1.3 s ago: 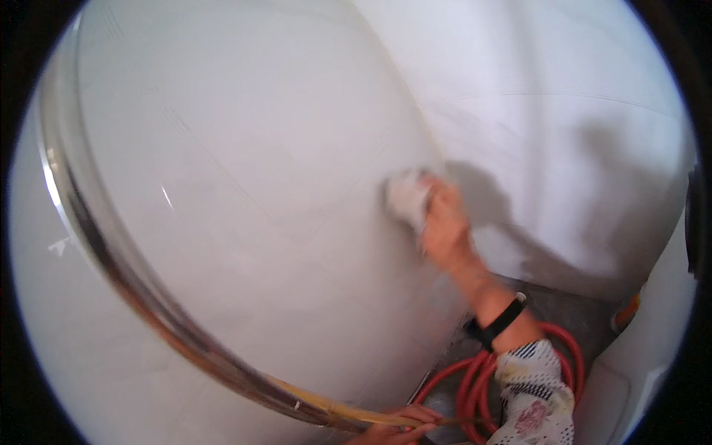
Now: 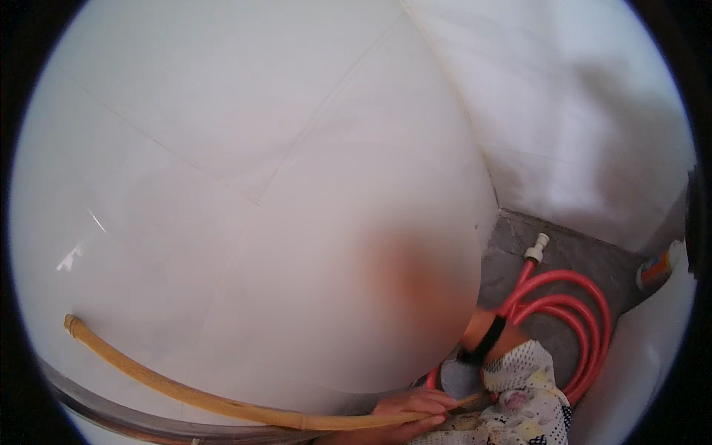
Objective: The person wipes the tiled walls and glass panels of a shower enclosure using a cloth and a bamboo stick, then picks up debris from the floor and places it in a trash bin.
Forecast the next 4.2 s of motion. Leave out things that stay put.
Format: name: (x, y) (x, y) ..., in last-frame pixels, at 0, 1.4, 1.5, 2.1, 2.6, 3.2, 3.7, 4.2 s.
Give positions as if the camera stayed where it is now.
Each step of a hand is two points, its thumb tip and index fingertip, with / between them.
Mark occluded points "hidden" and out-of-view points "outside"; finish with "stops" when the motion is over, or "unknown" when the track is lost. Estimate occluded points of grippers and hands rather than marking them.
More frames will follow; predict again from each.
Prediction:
grey cleaning cloth: hidden (593, 357) (629, 299) (423, 301) (358, 368) (274, 321) (206, 366) (217, 376)
bamboo stick: (278, 418) (84, 225) (82, 238) (82, 229) (77, 237) (64, 226) (134, 241) (159, 253)
coiled red hose: (545, 334) (545, 334) (545, 334) (545, 334) (446, 444) outside (429, 443) (463, 416)
left hand: (445, 422)/(449, 418) (113, 276)/(143, 278) (113, 283)/(140, 281) (95, 248)/(115, 248) (88, 255)/(107, 252) (69, 231)/(84, 223) (159, 264)/(164, 256) (199, 276)/(204, 270)
right hand: (371, 294)/(371, 256) (603, 280)/(611, 275) (630, 247)/(638, 248) (541, 283)/(542, 278) (507, 324)/(518, 322) (382, 364)/(399, 351) (324, 385)/(335, 367) (475, 353)/(466, 344)

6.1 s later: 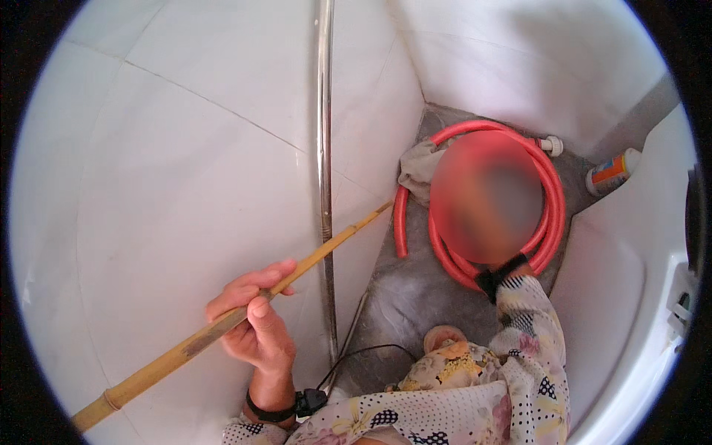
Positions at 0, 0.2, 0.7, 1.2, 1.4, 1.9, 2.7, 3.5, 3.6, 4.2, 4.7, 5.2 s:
grey cleaning cloth: (419, 169) (424, 166) (414, 197) (422, 222) (423, 213) (411, 216) (378, 254) (425, 264) (424, 270) (391, 144) (362, 250) (374, 251)
bamboo stick: (222, 325) (228, 355) (247, 363) (494, 41) (451, 2) outside (386, 46) stops
coiled red hose: (492, 206) (492, 206) (499, 216) (504, 218) (508, 214) (496, 219) (476, 216) (486, 188) (476, 187) (494, 171) (500, 180) (497, 182)
left hand: (260, 307)/(253, 286) (272, 332)/(259, 307) (331, 262)/(313, 239) (510, 116)/(498, 112) (472, 32)/(459, 34) (423, 77)/(406, 67) (386, 272)/(379, 243) (432, 270)/(436, 247) (438, 278)/(446, 254) (422, 172)/(425, 157) (366, 271)/(373, 254) (363, 269)/(374, 248)
right hand: (448, 178)/(458, 155) (430, 177)/(426, 156) (420, 205)/(417, 193) (405, 236)/(401, 223) (413, 230)/(410, 218) (405, 233)/(405, 226) (402, 248)/(415, 231) (428, 187)/(466, 160) (420, 199)/(453, 163) (459, 189)/(483, 146) (454, 172)/(476, 135) (446, 184)/(473, 146)

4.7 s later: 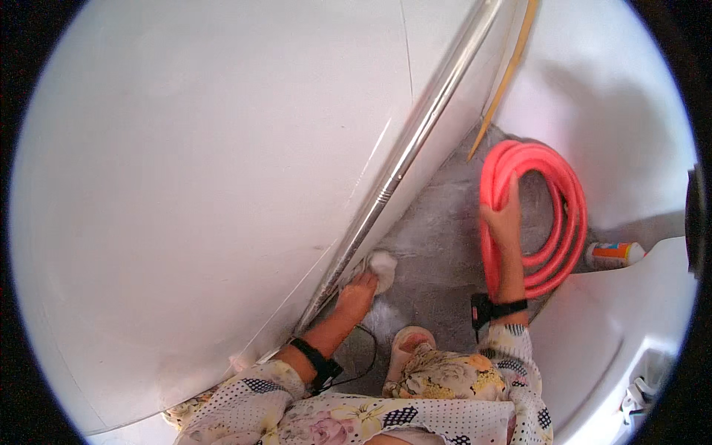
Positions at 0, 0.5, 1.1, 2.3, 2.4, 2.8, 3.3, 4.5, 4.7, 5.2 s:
grey cleaning cloth: (378, 270) (401, 279) (446, 259) (413, 301) (442, 285) (404, 326) (542, 146) (537, 281) (597, 225) (606, 227)
coiled red hose: (533, 219) (527, 222) (603, 137) stops
left hand: (369, 287)/(378, 269) (378, 290)/(392, 269) (442, 265)/(435, 226) (349, 392)/(349, 379) (342, 407)/(344, 398) (338, 412)/(345, 403) (432, 344)/(421, 342) (409, 376)/(402, 363) (397, 379)/(392, 373) (399, 371)/(391, 369)
right hand: (485, 200)/(513, 168) (474, 210)/(506, 177) (443, 233)/(442, 218) (419, 291)/(414, 276) (447, 270)/(444, 256) (416, 322)/(407, 310) (546, 128)/(537, 112) (531, 265)/(521, 255) (603, 202)/(602, 192) (604, 208)/(613, 200)

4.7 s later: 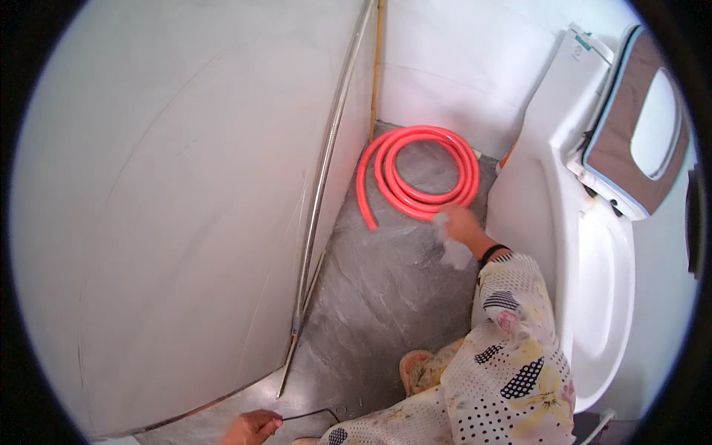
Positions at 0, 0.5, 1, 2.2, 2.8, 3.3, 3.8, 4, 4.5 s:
grey cleaning cloth: (452, 243) (472, 232) (375, 350) (371, 367) stops
coiled red hose: (423, 172) (423, 172) (423, 172) (423, 172) (423, 172) (423, 172) (423, 172) (423, 172) (418, 134)
long metal floor squeegee: (329, 150) (329, 150) (329, 150) (333, 125) (472, 28) (460, 9) outside outside hidden
left hand: (278, 425)/(278, 422) (280, 420)/(279, 420) (274, 424)/(273, 420) outside/(267, 438) (275, 443)/(269, 439) (295, 443)/(289, 440) outside/(315, 443) (329, 400)/(297, 368) (272, 209)/(249, 205)
right hand: (444, 223)/(440, 215) (459, 222)/(466, 210) (356, 352)/(348, 347) (298, 206)/(307, 201) (451, 50)/(453, 50) (432, 26)/(434, 26) (377, 38)/(381, 39) (254, 116)/(266, 98) (353, 195)/(359, 192)

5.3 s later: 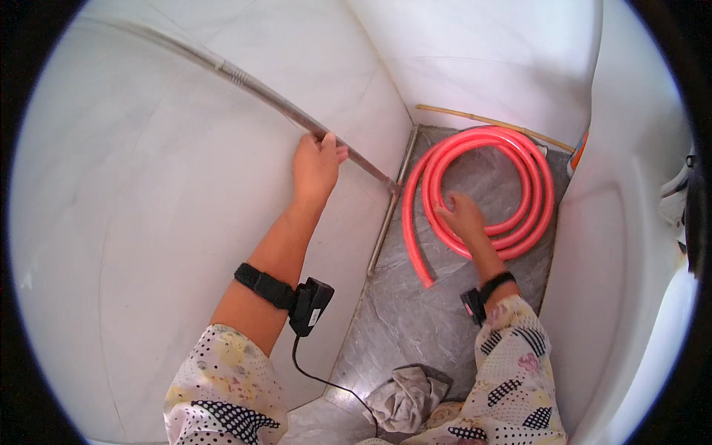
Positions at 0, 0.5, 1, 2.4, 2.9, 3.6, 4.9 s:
bamboo stick: (497, 123) (497, 123) (497, 123) (438, 138) (445, 131) (438, 118) (420, 117)
coiled red hose: (485, 195) (437, 174) stops
long metal floor squeegee: (239, 78) (309, 65) (320, 55) (388, 104) (388, 104) (315, 95) (318, 112)
left hand: (331, 132)/(331, 139) (314, 69)/(284, 75) (356, 96)/(337, 91) (211, 207)/(229, 159) (405, 240)/(407, 192) (345, 125)/(334, 117) (329, 125)/(321, 119)
right hand: (442, 209)/(451, 204) (448, 206)/(451, 211) (462, 164)/(465, 158) (447, 138)/(444, 136) (443, 126)/(439, 126) (439, 118)/(439, 116) (411, 152)/(417, 152)

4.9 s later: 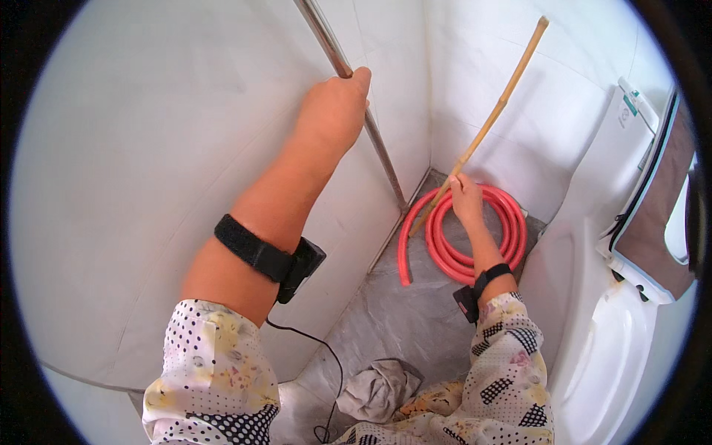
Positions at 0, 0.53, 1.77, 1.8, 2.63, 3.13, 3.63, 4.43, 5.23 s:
bamboo stick: (481, 133) (461, 192) (433, 97) (440, 102) (508, 115) stops
long metal floor squeegee: (343, 69) (323, 56) (556, 133) (556, 133) (556, 133) (556, 133) (556, 133) (572, 131) (479, 51)
left hand: (364, 99)/(355, 84) (356, 100)/(347, 89) (395, 222)/(403, 182) (395, 250)/(404, 209) (305, 409)/(319, 383) (324, 439)/(344, 428) (317, 393)/(334, 388) (277, 417)/(285, 409) outside
right hand: (451, 174)/(457, 175) (475, 160)/(479, 140) (434, 184)/(440, 173) (438, 188)/(443, 180) (550, 194)/(541, 175) unknown

